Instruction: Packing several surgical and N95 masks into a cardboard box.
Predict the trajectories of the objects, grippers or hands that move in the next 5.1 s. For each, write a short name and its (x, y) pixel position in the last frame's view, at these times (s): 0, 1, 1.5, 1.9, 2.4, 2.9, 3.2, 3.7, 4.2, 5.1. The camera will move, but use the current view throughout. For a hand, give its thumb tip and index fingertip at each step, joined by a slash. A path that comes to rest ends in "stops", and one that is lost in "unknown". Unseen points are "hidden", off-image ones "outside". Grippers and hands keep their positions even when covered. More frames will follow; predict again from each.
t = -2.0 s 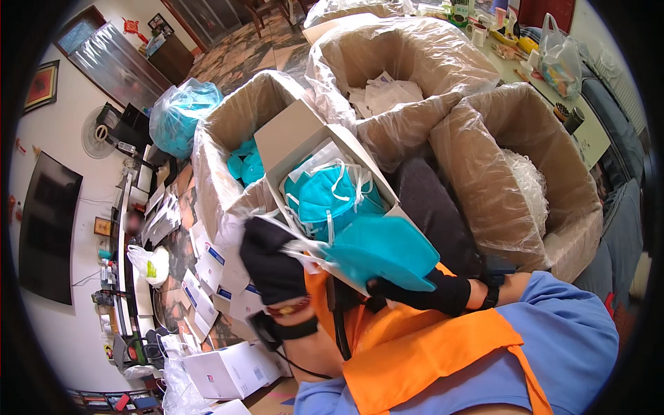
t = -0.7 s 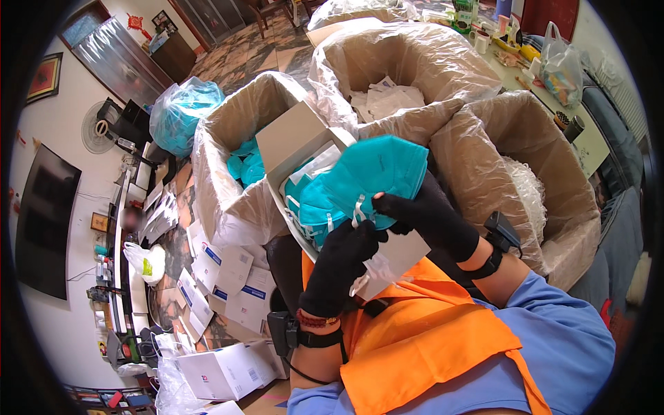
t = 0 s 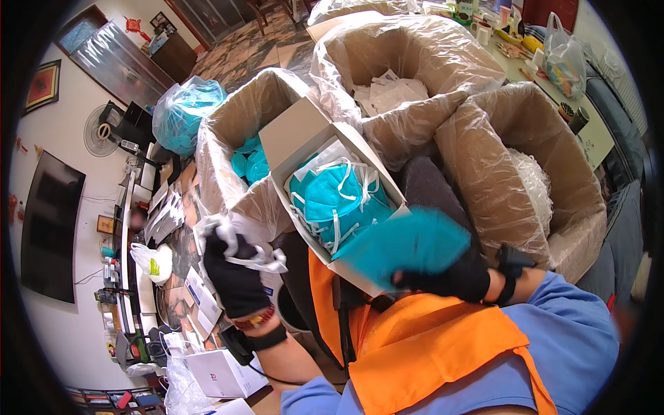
bundle of white elastic straps: (247, 249) (311, 185) (341, 209) (396, 185) (408, 175) (405, 177) (412, 172) (394, 189) (518, 134) (441, 156)
left hand: (215, 234)/(226, 230) (320, 181)/(329, 184) (333, 197)/(339, 182) (355, 202)/(371, 187) (405, 223)/(410, 216) (402, 216)/(410, 212) (398, 217)/(409, 214) (387, 224)/(391, 232) (311, 238)/(324, 238) (432, 241)/(434, 225)
right hand: (386, 286)/(366, 260) (382, 207)/(371, 180) (362, 252)/(359, 256) (391, 178)/(389, 188) (402, 155)/(387, 164) (402, 164)/(387, 174) (406, 161)/(394, 161) (389, 213)/(398, 205) (499, 159)/(481, 143) (422, 168)/(419, 161)

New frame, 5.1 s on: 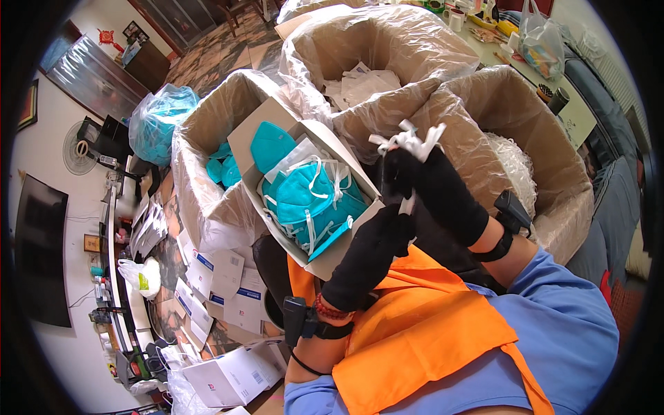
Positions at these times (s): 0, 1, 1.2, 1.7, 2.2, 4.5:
bundle of white elastic straps: (409, 147) (536, 141) (550, 119) (522, 152) hidden hidden
stack of teal masks: (306, 195) (306, 195) (306, 195) (306, 195) (309, 197) (357, 277)
left hand: (407, 236)/(408, 219) (254, 282)/(257, 283) (266, 308)/(268, 300) (249, 238)/(246, 238) (298, 199)/(283, 190) (182, 230)/(192, 249)
right hand: (389, 161)/(386, 154) (541, 152)/(530, 144) (551, 121)/(548, 110) (530, 163)/(528, 153) (417, 185)/(418, 170) (356, 290)/(339, 275)

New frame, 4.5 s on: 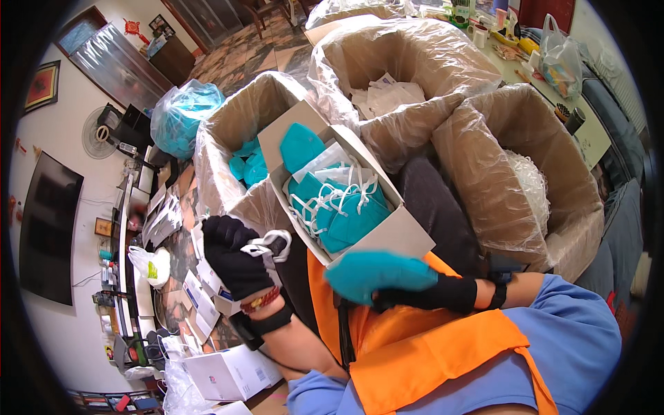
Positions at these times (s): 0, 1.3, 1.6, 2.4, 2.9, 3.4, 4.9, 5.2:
stack of teal masks: (381, 276) (382, 183) (403, 213) (386, 194) (388, 183) (396, 183) (265, 132) (265, 132)
bundle of white elastic straps: (268, 245) (374, 274) (373, 279) (376, 274) (356, 262) (384, 265) (268, 143) (289, 150)
left hand: (210, 218)/(218, 237) (352, 227)/(365, 224) (350, 235)/(346, 215) (381, 262)/(373, 231) (331, 234)/(334, 220) (376, 240)/(362, 225) (286, 153)/(265, 154) (307, 162)/(280, 151)
right hand: (376, 290)/(361, 274) (376, 213)/(371, 202) (381, 253)/(369, 228) (380, 222)/(374, 203) (378, 205)/(377, 184) (382, 213)/(375, 191) (375, 216)/(371, 219) (374, 220)/(372, 223)

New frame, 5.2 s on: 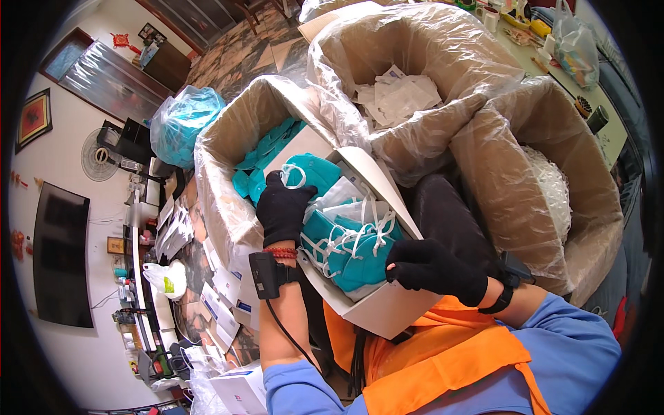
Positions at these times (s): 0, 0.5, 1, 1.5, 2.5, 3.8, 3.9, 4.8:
single teal folded mask: (311, 173) (298, 138) hidden hidden hidden hidden hidden hidden
bundle of white elastic straps: (292, 176) (264, 184) (300, 201) (367, 291) (418, 251) (421, 250) (421, 251) (402, 269)
left hand: (313, 189)/(282, 178) (251, 159)/(259, 170) (305, 198)/(314, 201) (345, 261)/(348, 245) (380, 288)/(374, 269) (396, 290)/(376, 258) (408, 293)/(377, 251) (373, 288)/(377, 260)
right hand: (391, 273)/(389, 273) (394, 274)/(393, 276) (397, 261)/(392, 233) (368, 332)/(369, 328) (399, 278)/(399, 263) (418, 254)/(417, 264) (417, 256)/(416, 267) (396, 302)/(391, 283)

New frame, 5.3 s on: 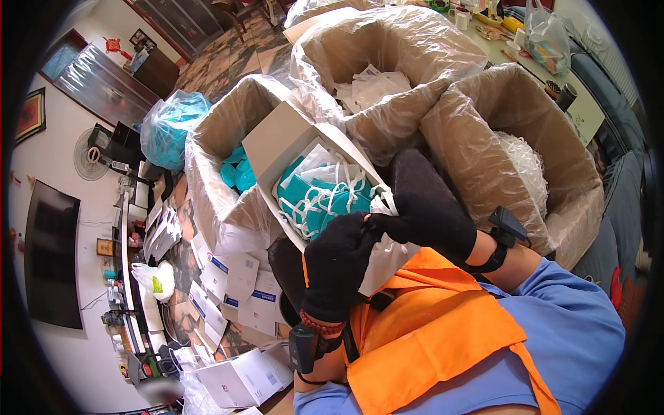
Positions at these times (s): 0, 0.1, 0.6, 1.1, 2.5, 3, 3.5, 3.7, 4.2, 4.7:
bundle of white elastic straps: (382, 202) (389, 194) (380, 231) (462, 149) (402, 180) (401, 232) (437, 264) (418, 252) (414, 251) (447, 295)
left hand: (375, 230)/(366, 219) (375, 230)/(366, 221) (370, 245)/(366, 237) (296, 249)/(302, 250) (398, 226)/(406, 226) (392, 259)/(395, 261) (416, 307)/(414, 305) (410, 285)/(414, 283) (414, 294)/(418, 291) (409, 341)/(405, 347)
right hand: (369, 223)/(381, 229) (372, 215)/(387, 198) (368, 249)/(384, 257) (457, 144)/(448, 133) (390, 190)/(395, 202) (391, 256)/(397, 257) (432, 296)/(426, 289) (412, 282)/(407, 267) (413, 297)/(407, 277) (449, 318)/(445, 313)

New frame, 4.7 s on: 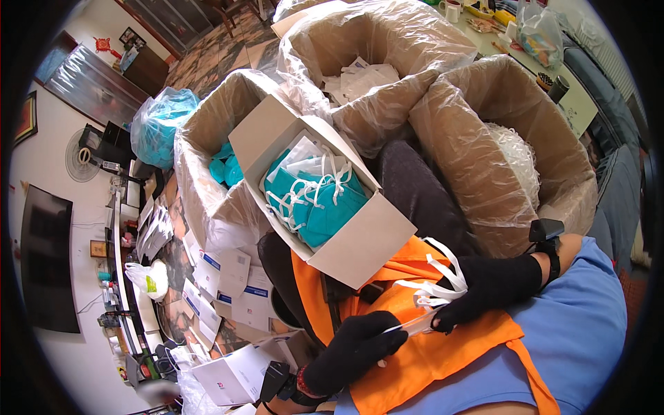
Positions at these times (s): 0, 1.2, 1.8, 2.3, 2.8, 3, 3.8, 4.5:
bundle of white elastic straps: (436, 288) (412, 212) (409, 214) (417, 217) (445, 162) (430, 171) (539, 132) hidden
left hand: (398, 336)/(395, 342) (391, 243)/(400, 248) (399, 249)/(404, 246) (403, 262)/(402, 266) (349, 248)/(358, 239) (389, 233)/(403, 230) (280, 271)/(283, 266) (253, 259)/(251, 260)
right hand: (438, 312)/(434, 307) (405, 238)/(402, 242) (401, 233)/(398, 240) (399, 239)/(394, 241) (456, 188)/(438, 164) (438, 195)/(418, 174) (521, 136)/(512, 117) (533, 146)/(536, 140)

